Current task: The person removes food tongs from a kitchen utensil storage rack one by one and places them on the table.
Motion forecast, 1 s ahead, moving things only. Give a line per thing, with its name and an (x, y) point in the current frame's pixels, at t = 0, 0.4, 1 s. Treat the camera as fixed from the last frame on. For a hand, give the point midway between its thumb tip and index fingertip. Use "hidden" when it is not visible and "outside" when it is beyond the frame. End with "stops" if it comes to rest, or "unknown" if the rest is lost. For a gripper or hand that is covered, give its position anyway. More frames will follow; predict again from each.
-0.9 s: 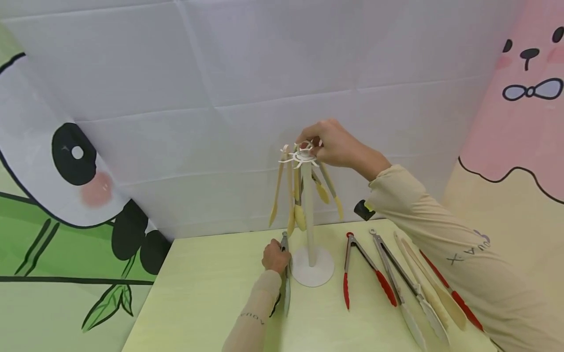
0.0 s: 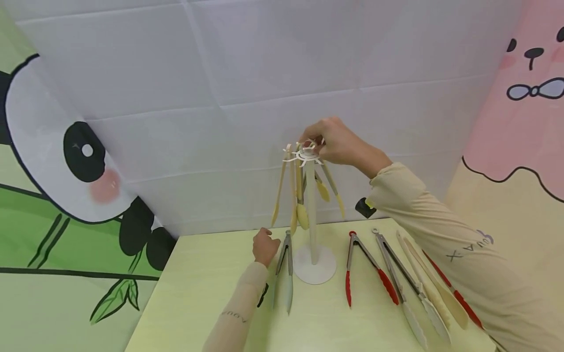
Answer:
left hand: (267, 236) (257, 223) (260, 199)

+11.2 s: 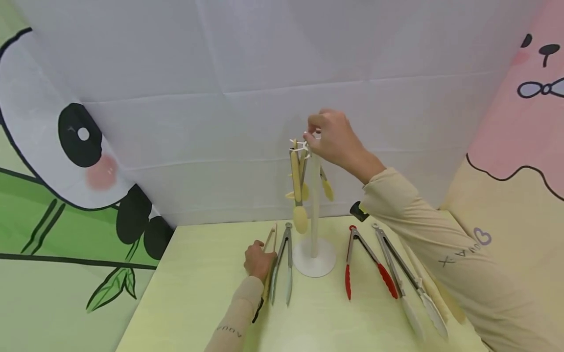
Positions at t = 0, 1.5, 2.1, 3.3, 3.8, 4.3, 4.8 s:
left hand: (262, 248) (260, 231) (262, 219) (270, 197) (277, 191) (287, 187) (291, 185)

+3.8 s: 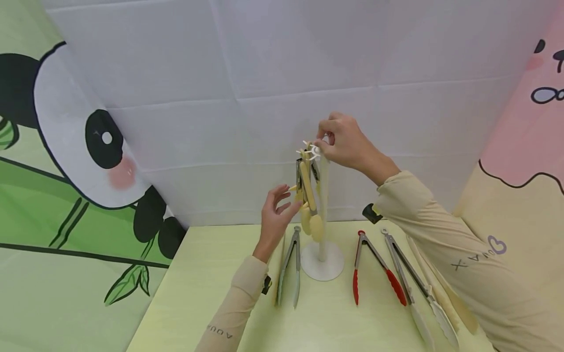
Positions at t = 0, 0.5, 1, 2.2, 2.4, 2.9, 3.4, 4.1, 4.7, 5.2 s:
yellow-tipped steel tongs: (308, 196) (308, 195) (308, 195) (301, 199) (302, 199) (299, 200) (296, 201) (289, 203) (281, 205) (272, 209)
left hand: (285, 193) (295, 190) (299, 188) (294, 189) (293, 190) (290, 189) (289, 189) (281, 192) (273, 195) (265, 198)

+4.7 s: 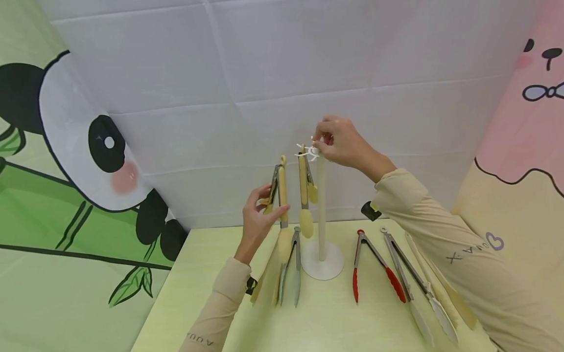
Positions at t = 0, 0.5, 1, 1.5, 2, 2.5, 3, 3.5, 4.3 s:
yellow-tipped steel tongs: (279, 204) (271, 208) (261, 214) (253, 221) (247, 230) (246, 237) (246, 244) (249, 248) (250, 254)
left hand: (272, 195) (265, 198) (255, 203) (247, 208) (242, 216) (240, 222) (239, 229) (243, 231) (242, 237)

